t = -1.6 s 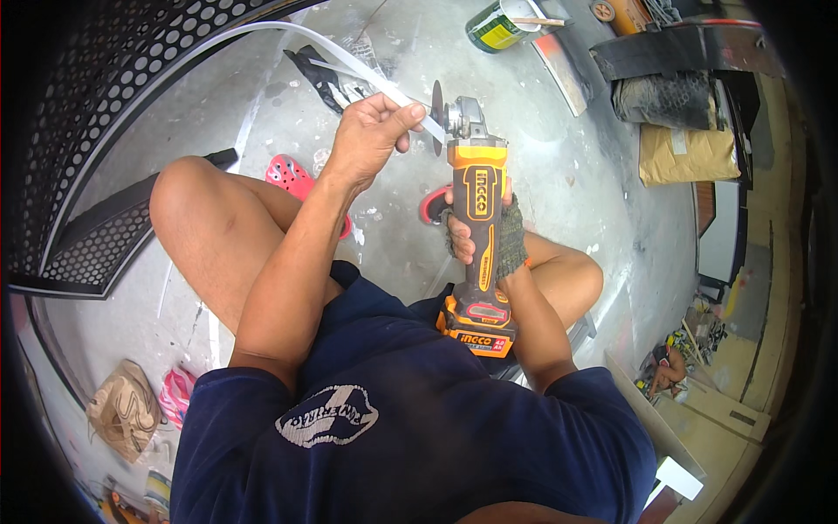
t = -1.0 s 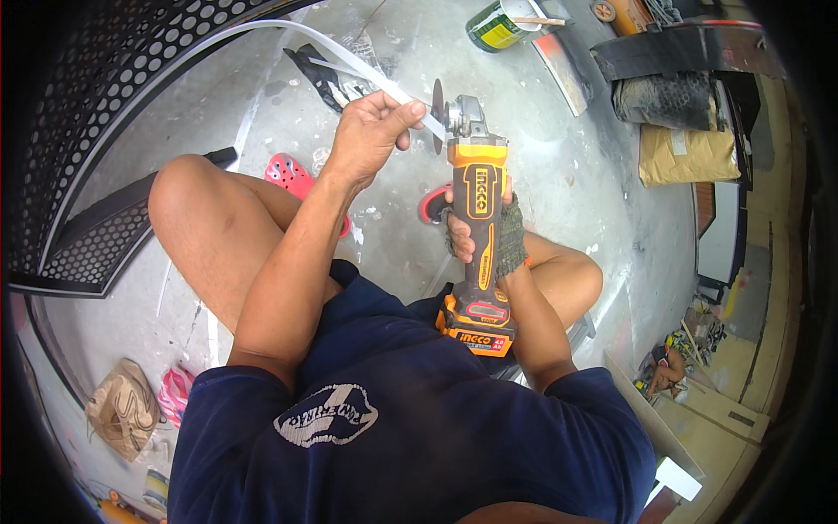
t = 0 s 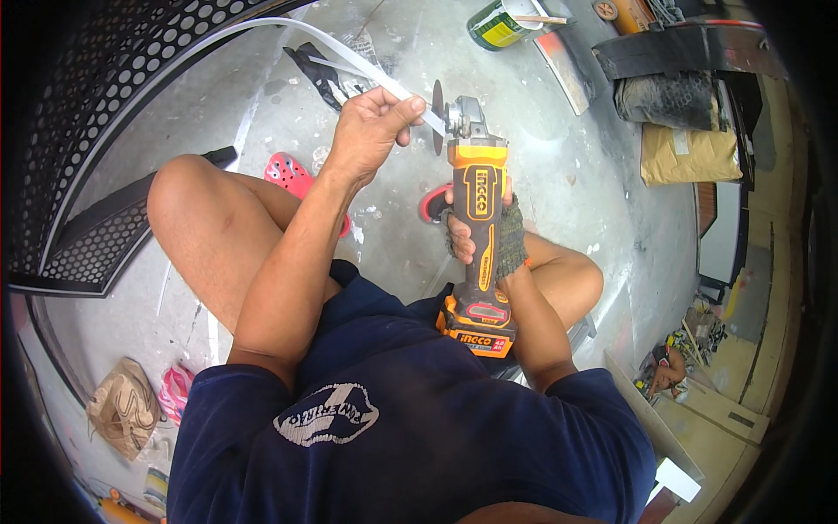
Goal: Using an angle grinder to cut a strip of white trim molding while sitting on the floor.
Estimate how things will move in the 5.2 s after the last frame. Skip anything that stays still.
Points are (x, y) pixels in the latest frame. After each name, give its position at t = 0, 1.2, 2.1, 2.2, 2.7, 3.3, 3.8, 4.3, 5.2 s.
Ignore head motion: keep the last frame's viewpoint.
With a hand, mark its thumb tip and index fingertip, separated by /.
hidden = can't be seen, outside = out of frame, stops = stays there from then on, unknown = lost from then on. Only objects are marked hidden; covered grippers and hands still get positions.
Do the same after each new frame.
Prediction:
orange and gray angle grinder: (481, 223) (481, 225) (483, 225) (483, 224) (482, 224) (483, 226) (521, 192) (546, 138) (529, 137)
long white trim strip: hidden hidden (209, 36) (210, 37) (208, 36) (198, 34) (252, 14) outside outside
right hand: (511, 195)/(449, 195) (516, 179)/(449, 203) (517, 179)/(452, 199) (519, 180)/(454, 199) (518, 180)/(452, 199) (532, 183)/(461, 199) (576, 155)/(536, 152) (541, 128)/(556, 120) (529, 111)/(537, 105)

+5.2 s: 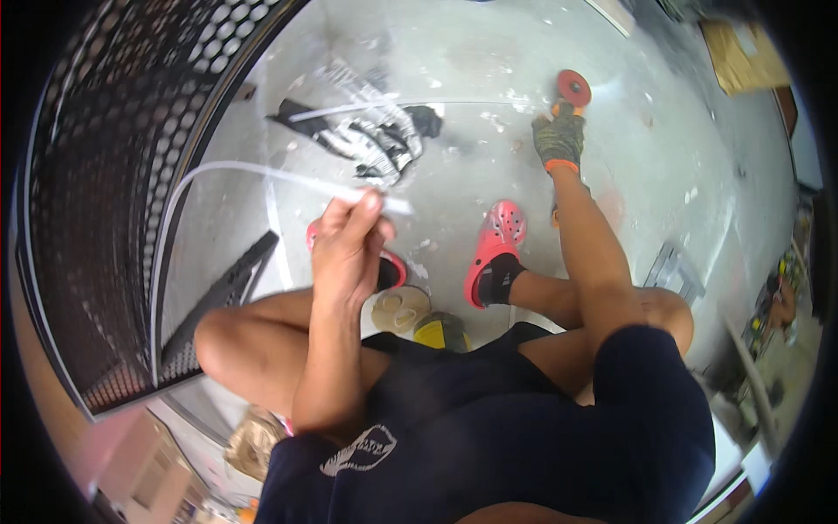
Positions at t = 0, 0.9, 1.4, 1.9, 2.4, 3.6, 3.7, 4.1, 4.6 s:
orange and gray angle grinder: (563, 141) (560, 224) stops
long white trim strip: (192, 174) (163, 405) (172, 427) (170, 428) (168, 421) (168, 426) (168, 426) (164, 411) (176, 423)
left hand: (368, 198)/(370, 195) (340, 405)/(346, 402) (330, 420)/(340, 420) (318, 426)/(331, 427) (318, 420)/(325, 418) (314, 431)/(326, 426) (316, 431)/(328, 426) (311, 420)/(323, 412) (349, 405)/(350, 396)
right hand: (543, 125)/(553, 108) (406, 432)/(417, 419) (378, 456)/(380, 430) (358, 452)/(359, 437) (366, 450)/(364, 445) (360, 437)/(369, 429) (364, 430)/(374, 423) (357, 431)/(369, 427) (377, 420)/(394, 401)

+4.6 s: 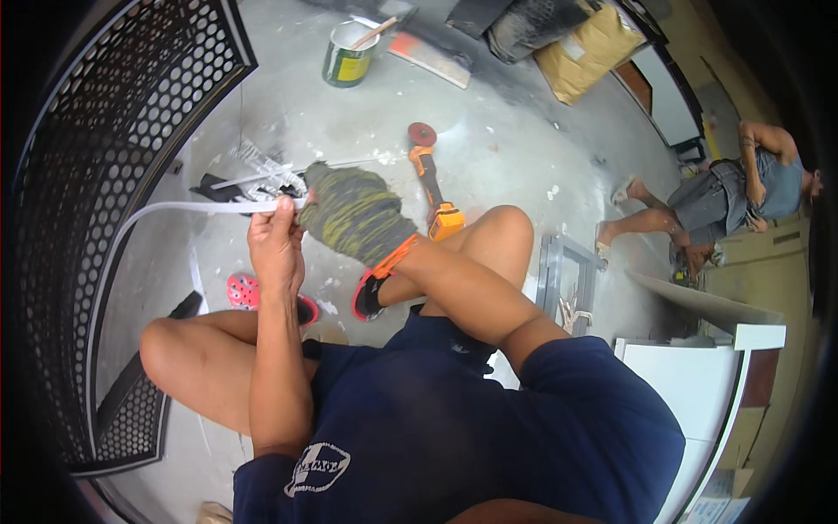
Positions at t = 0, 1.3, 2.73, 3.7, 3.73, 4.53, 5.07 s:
orange and gray angle grinder: (429, 183) (429, 183) (436, 144) (353, 224) (351, 226) (373, 268) (404, 260)
long white trim strip: (128, 223) (82, 265) (174, 84) (86, 252) (86, 254) (93, 265) (110, 250)
left hand: (285, 199)/(285, 201) (253, 189)/(252, 168) (302, 75)/(302, 73) (246, 153)/(248, 148) (243, 158)/(246, 152) (230, 199)/(231, 192) (235, 194)/(230, 189)
right hand: (305, 206)/(318, 190) (281, 207)/(282, 194) (425, 144)/(441, 139) (372, 189)/(346, 201) (372, 190)/(343, 202) (403, 208)/(338, 244) (434, 216)/(387, 244)

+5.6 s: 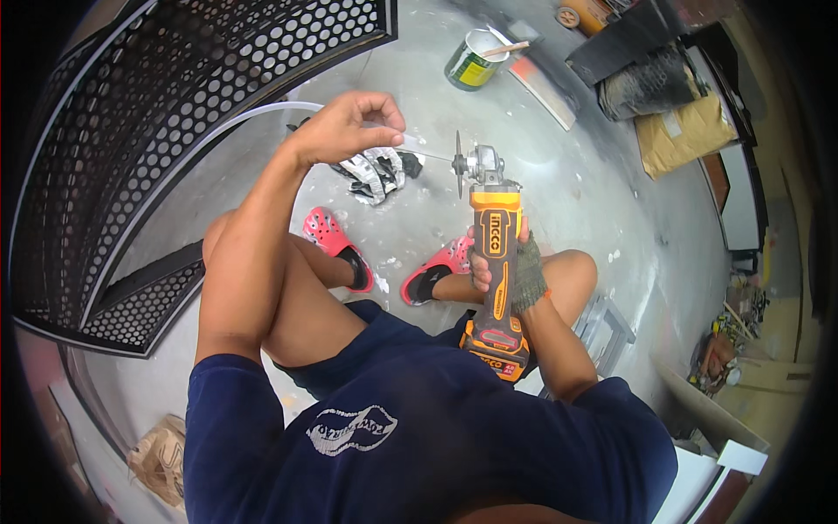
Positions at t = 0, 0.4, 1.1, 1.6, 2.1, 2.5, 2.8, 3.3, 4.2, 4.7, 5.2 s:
orange and gray angle grinder: (498, 254) (488, 252) (481, 253) (475, 255) (474, 253) (478, 253) (473, 252) (474, 247) (454, 254) stops
long white trim strip: (209, 135) (208, 134) (201, 140) (195, 147) (197, 148) (199, 148) (198, 148) (198, 139) (185, 156) stops
right hand: (532, 215)/(470, 232) (518, 211)/(458, 234) (507, 211)/(449, 242) (502, 214)/(441, 242) (500, 213)/(443, 241) (499, 214)/(444, 241) (500, 212)/(443, 238) (502, 206)/(444, 235) (482, 206)/(425, 245) (474, 204)/(420, 249) (472, 208)/(422, 249)

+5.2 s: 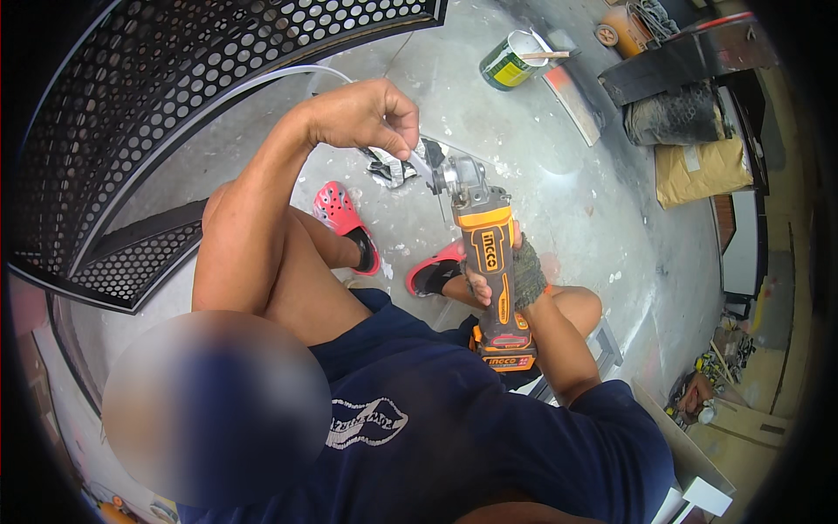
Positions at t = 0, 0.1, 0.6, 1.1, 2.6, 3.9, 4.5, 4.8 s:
orange and gray angle grinder: (491, 261) (492, 261) (500, 259) (514, 258) (520, 271) (514, 277) (522, 281) (535, 286)
long white trim strip: (230, 91) (230, 92) (226, 98) (233, 93) (246, 85) (250, 85) (243, 83) (240, 94)
right hand: (520, 218)/(462, 249) (520, 219)/(462, 249) (536, 221)/(471, 245) (554, 223)/(491, 237) (558, 236)/(498, 256) (541, 240)/(487, 269) (557, 245)/(498, 273) (574, 249)/(510, 272)

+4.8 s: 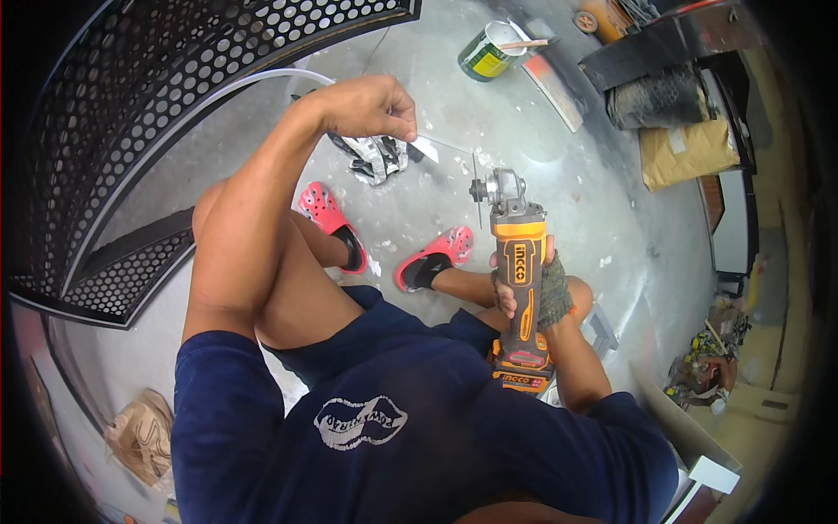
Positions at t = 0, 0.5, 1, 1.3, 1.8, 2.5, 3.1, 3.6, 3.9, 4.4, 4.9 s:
orange and gray angle grinder: (520, 275) (497, 275) (491, 269) (496, 268) (589, 198) (590, 98) (558, 117) (557, 125) (555, 121) (555, 138) (547, 127)
long white trim strip: (213, 97) (200, 110) (195, 114) (194, 110) (212, 86) (349, 17) (405, 10) (407, 14) (405, 17) (336, 21) (249, 67)
left hand: (412, 138)/(405, 133) (402, 148)/(397, 144) (401, 144)/(394, 139) (406, 132)/(400, 128) (451, 82)/(444, 78) outside (444, 6)/(455, 1) (438, 7)/(455, 3) (438, 6)/(449, 2) (435, 0)/(435, 1) (427, 6)/(424, 2)
right hand: (558, 235)/(493, 262) (531, 230)/(469, 264) (526, 226)/(462, 258) (533, 227)/(469, 257) (627, 158)/(581, 159) (585, 94)/(593, 87) (553, 118)/(561, 112) (553, 124)/(558, 122) (552, 121)/(556, 120) (552, 139)/(557, 136) (548, 120)/(547, 120)

